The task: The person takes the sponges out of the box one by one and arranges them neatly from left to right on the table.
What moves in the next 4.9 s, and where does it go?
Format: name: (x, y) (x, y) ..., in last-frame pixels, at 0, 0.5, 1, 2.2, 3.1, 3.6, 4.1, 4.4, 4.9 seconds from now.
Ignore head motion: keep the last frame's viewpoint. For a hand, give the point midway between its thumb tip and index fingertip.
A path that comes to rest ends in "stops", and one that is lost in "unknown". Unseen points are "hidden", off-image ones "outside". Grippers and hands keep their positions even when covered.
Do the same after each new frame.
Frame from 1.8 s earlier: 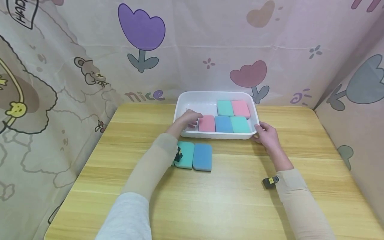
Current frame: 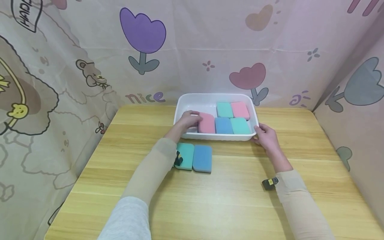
pink sponge: (206, 123) (205, 117) (203, 114) (223, 142) (227, 158) (227, 159) (225, 160) (225, 159) (223, 162)
left hand: (197, 116) (193, 109) (190, 107) (211, 132) (220, 147) (221, 150) (220, 151) (218, 151) (216, 154)

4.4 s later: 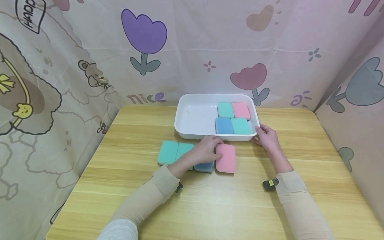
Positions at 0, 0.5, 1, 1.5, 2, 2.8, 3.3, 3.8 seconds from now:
left hand: (219, 151) (217, 154) (216, 154) (212, 139) (174, 110) (171, 118) stops
right hand: (256, 125) (255, 125) (255, 125) (255, 125) (255, 125) (260, 117) (246, 109) (239, 119)

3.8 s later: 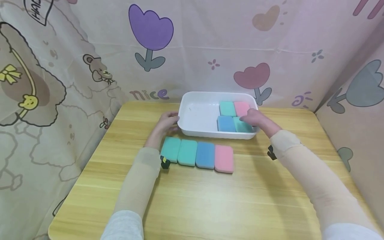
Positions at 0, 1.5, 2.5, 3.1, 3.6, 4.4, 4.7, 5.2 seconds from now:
green sponge: (243, 125) (237, 123) (241, 118) (246, 125) (248, 146) (247, 159) stops
right hand: (241, 117) (239, 119) (244, 111) (251, 117) (251, 138) (249, 152) stops

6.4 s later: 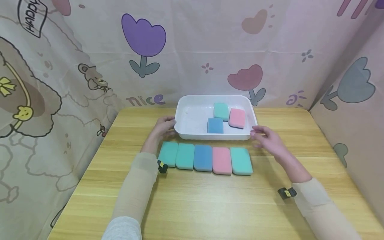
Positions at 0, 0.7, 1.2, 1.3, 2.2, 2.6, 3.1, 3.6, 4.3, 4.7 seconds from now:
right hand: (250, 130) (244, 105) (239, 106) (238, 108) (234, 114) (233, 116) (232, 116) (235, 113) (239, 109) (243, 109)

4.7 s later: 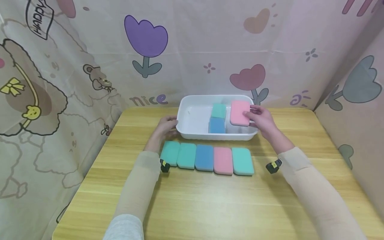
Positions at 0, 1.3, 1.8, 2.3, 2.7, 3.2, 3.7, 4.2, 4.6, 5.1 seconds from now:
pink sponge: (240, 113) (254, 145) (260, 153) (260, 160) (259, 161) (257, 162) (252, 167) stops
right hand: (245, 109) (261, 140) (268, 149) (268, 155) (267, 157) (266, 157) (267, 145) (256, 121) (240, 114) (225, 117)

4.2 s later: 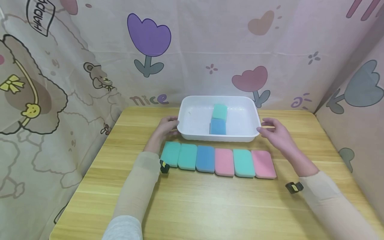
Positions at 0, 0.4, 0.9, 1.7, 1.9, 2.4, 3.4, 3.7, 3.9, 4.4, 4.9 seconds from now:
blue sponge: (218, 127) (218, 127) (218, 127) (218, 127) (217, 127) (217, 126) (215, 125) (216, 124) (217, 122) (224, 119) (236, 124)
right hand: (259, 123) (242, 115) (227, 118) (218, 124) (217, 124) (217, 125) (216, 121) (217, 118) (219, 116) (228, 113) (241, 118)

